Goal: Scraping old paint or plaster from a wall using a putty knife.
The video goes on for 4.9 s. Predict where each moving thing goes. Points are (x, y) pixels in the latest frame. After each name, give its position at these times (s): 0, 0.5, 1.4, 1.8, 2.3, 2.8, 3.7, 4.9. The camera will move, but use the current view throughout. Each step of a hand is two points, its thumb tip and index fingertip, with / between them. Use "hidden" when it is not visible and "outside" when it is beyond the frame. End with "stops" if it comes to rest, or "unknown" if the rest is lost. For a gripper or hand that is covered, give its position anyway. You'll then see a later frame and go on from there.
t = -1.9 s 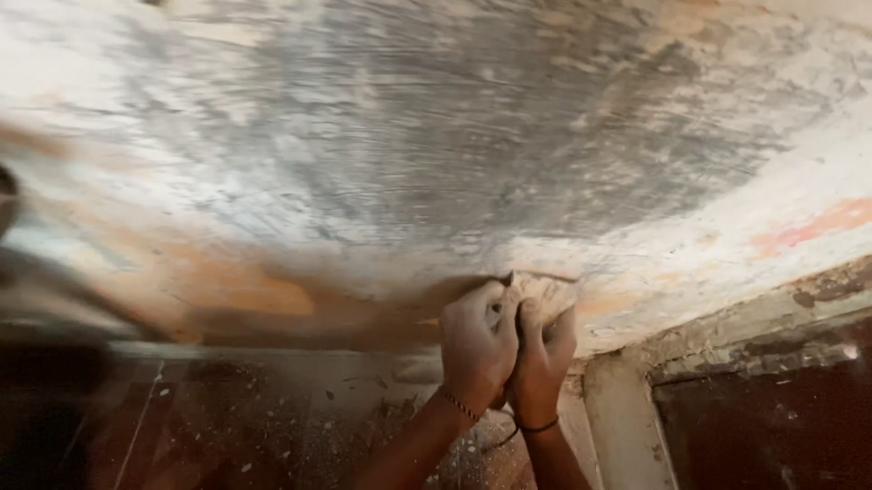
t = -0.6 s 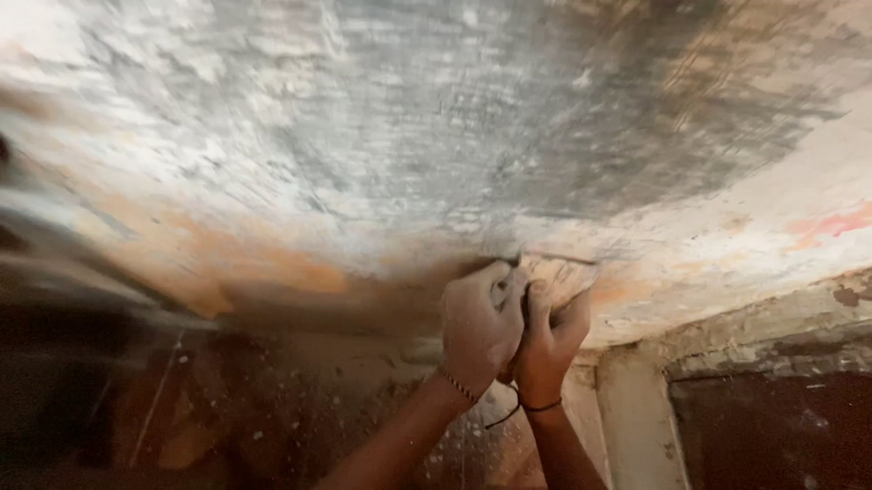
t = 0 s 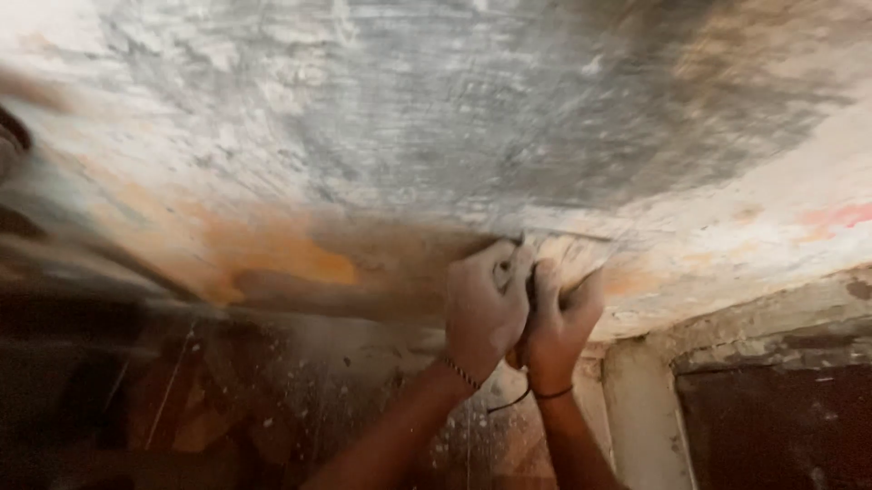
left hand: (526, 254)/(508, 285) (524, 250)/(503, 283) (526, 246)/(504, 280) (528, 243)/(503, 281) (523, 243)/(512, 262) (536, 245)/(515, 278) (545, 250)/(528, 281) (537, 257)/(526, 285)
right hand: (547, 262)/(547, 272) (546, 269)/(551, 289) (544, 267)/(550, 257) (553, 256)/(553, 258) (545, 266)/(557, 243) (561, 255)/(553, 242) (566, 264)/(569, 246) (558, 274)/(550, 266)

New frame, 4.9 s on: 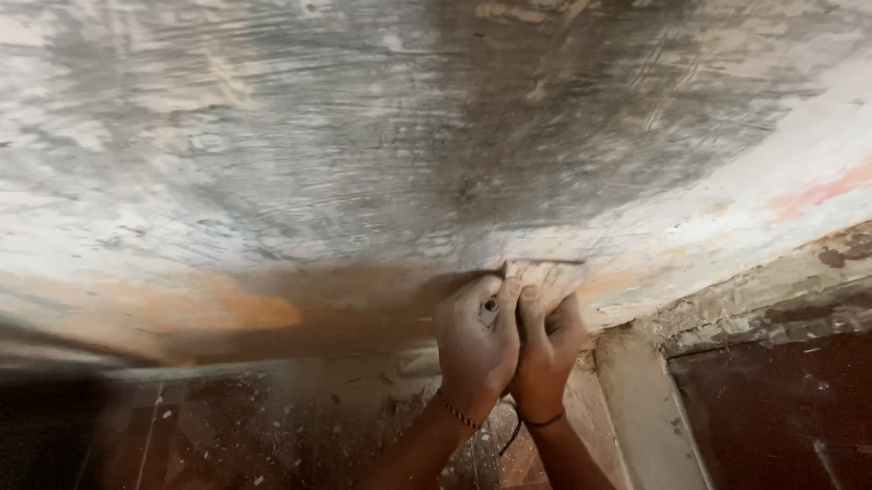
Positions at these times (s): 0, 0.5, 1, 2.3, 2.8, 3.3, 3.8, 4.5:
putty knife with wooden handle: (537, 295) (539, 292) (537, 298) (511, 313) (509, 307) (524, 302) (532, 323) (516, 339)
left hand: (509, 276)/(501, 306) (517, 276)/(506, 306) (504, 294)/(501, 299) (423, 301)/(404, 280) (495, 308)/(484, 324) (511, 291)/(505, 302) (523, 315)/(512, 321) (484, 330)/(467, 342)
right hand: (532, 290)/(525, 281) (536, 294)/(530, 286) (543, 285)/(544, 301) (520, 299)/(506, 308) (514, 304)/(490, 300) (518, 299)/(515, 290) (550, 311)/(533, 318) (526, 328)/(515, 334)

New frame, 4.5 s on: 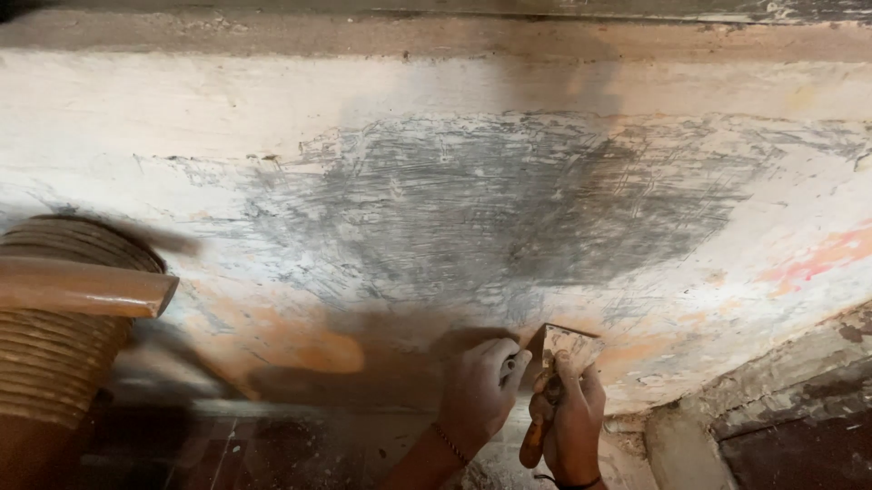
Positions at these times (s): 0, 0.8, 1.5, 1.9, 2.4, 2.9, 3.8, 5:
putty knife with wooden handle: (557, 366) (551, 369) (573, 345) (573, 342) (563, 344) stops
left hand: (529, 353)/(515, 364) (536, 361)/(526, 360) (561, 340)/(543, 357) (559, 342)/(540, 364) (550, 335)/(538, 361) (557, 334)/(545, 358) (559, 349)/(568, 360) (555, 344)/(560, 363)
right hand: (565, 356)/(556, 363) (562, 359)/(550, 369) (576, 338)/(554, 341) (576, 332)/(564, 352) (563, 333)/(552, 335) (570, 329)/(557, 332) (569, 344)/(578, 359) (567, 339)/(577, 370)

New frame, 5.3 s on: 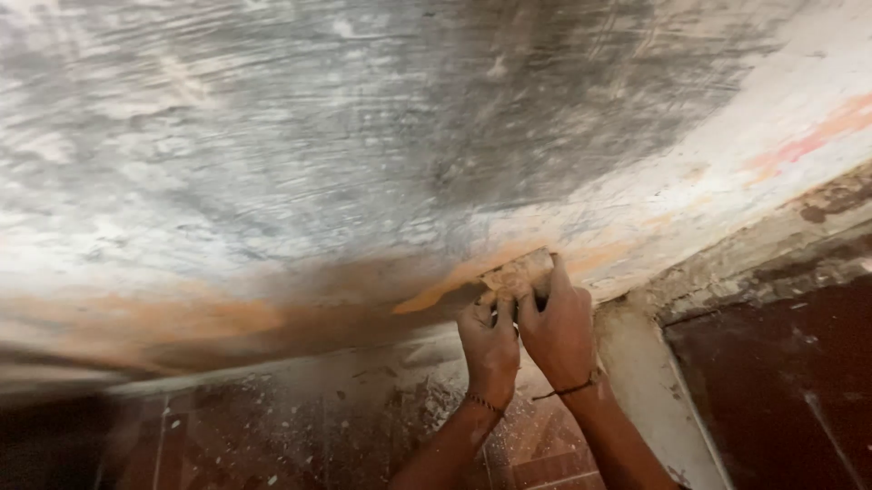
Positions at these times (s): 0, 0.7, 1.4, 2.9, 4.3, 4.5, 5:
putty knife with wooden handle: (516, 283) (519, 268) (518, 314) (528, 276) stops
left hand: (508, 293)/(507, 316) (505, 274)/(516, 302) (508, 336)/(497, 318) (511, 269)/(508, 281) (513, 270)/(508, 284) (511, 267)/(499, 274) (505, 267)/(494, 283)
right hand: (521, 282)/(548, 259) (517, 266)/(536, 271) (541, 329)/(513, 300) (533, 262)/(528, 267) (537, 264)/(530, 263) (535, 255)/(529, 267) (528, 264)/(525, 257)

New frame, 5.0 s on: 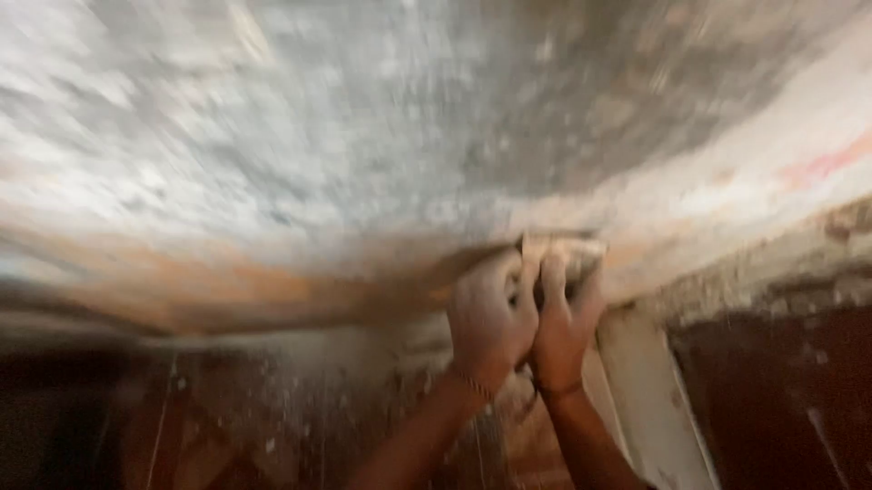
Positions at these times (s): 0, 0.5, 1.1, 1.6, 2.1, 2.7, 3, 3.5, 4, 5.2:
putty knife with wooden handle: (552, 271) (540, 284) (514, 302) (491, 292) (498, 278) (510, 277) (515, 274) (517, 260) (522, 266) (520, 249)
left hand: (530, 265)/(516, 281) (529, 282)/(514, 294) (466, 368)/(474, 355) (461, 338)/(448, 330) (469, 333)/(462, 311) (499, 293)/(488, 287) (505, 293)/(498, 279) (508, 284)/(493, 294) (517, 282)/(506, 282) (508, 274)/(502, 274)
right hand: (553, 264)/(548, 257) (546, 277)/(524, 273) (523, 292)/(526, 274) (511, 292)/(552, 285) (527, 295)/(531, 275) (526, 271)/(512, 281) (531, 273)/(503, 276) (524, 264)/(515, 262) (548, 251)/(528, 261) (546, 239)/(518, 252)

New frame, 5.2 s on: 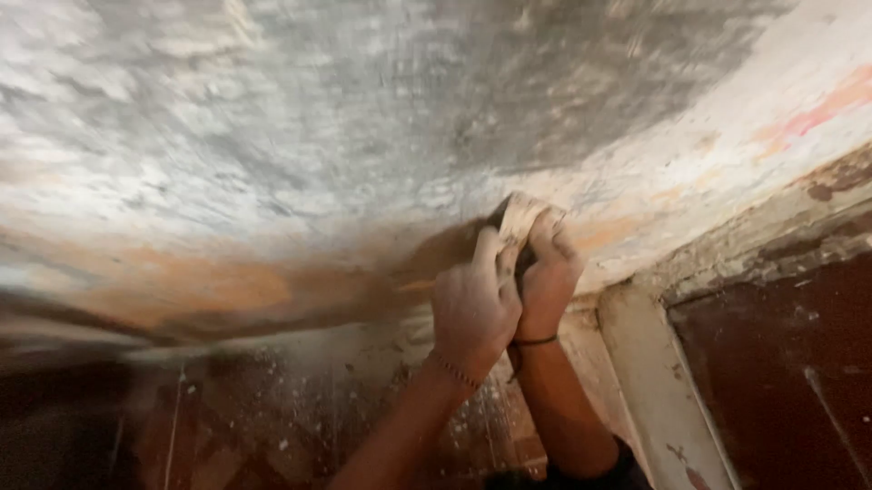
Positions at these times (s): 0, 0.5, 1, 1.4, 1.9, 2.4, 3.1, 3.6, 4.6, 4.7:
putty knife with wooden handle: (516, 234) (520, 254) (527, 245) (522, 255) (526, 246) (529, 253) (534, 252) (530, 258) (548, 258) (554, 256)
left hand: (505, 259)/(500, 260) (521, 262)/(510, 271) (528, 257)/(522, 261) (527, 262)/(520, 271) (525, 252)/(523, 255) (529, 275)/(519, 270) (528, 261)/(526, 266) (524, 268)/(513, 266) (544, 271)/(536, 272) (548, 272)/(540, 260)
right hand: (541, 223)/(514, 238) (547, 232)/(532, 240) (555, 223)/(546, 248) (553, 227)/(547, 258) (555, 217)/(548, 239) (557, 233)/(540, 244) (559, 230)/(544, 252) (553, 250)/(533, 255) (571, 258)/(552, 257) (573, 259)/(549, 260)

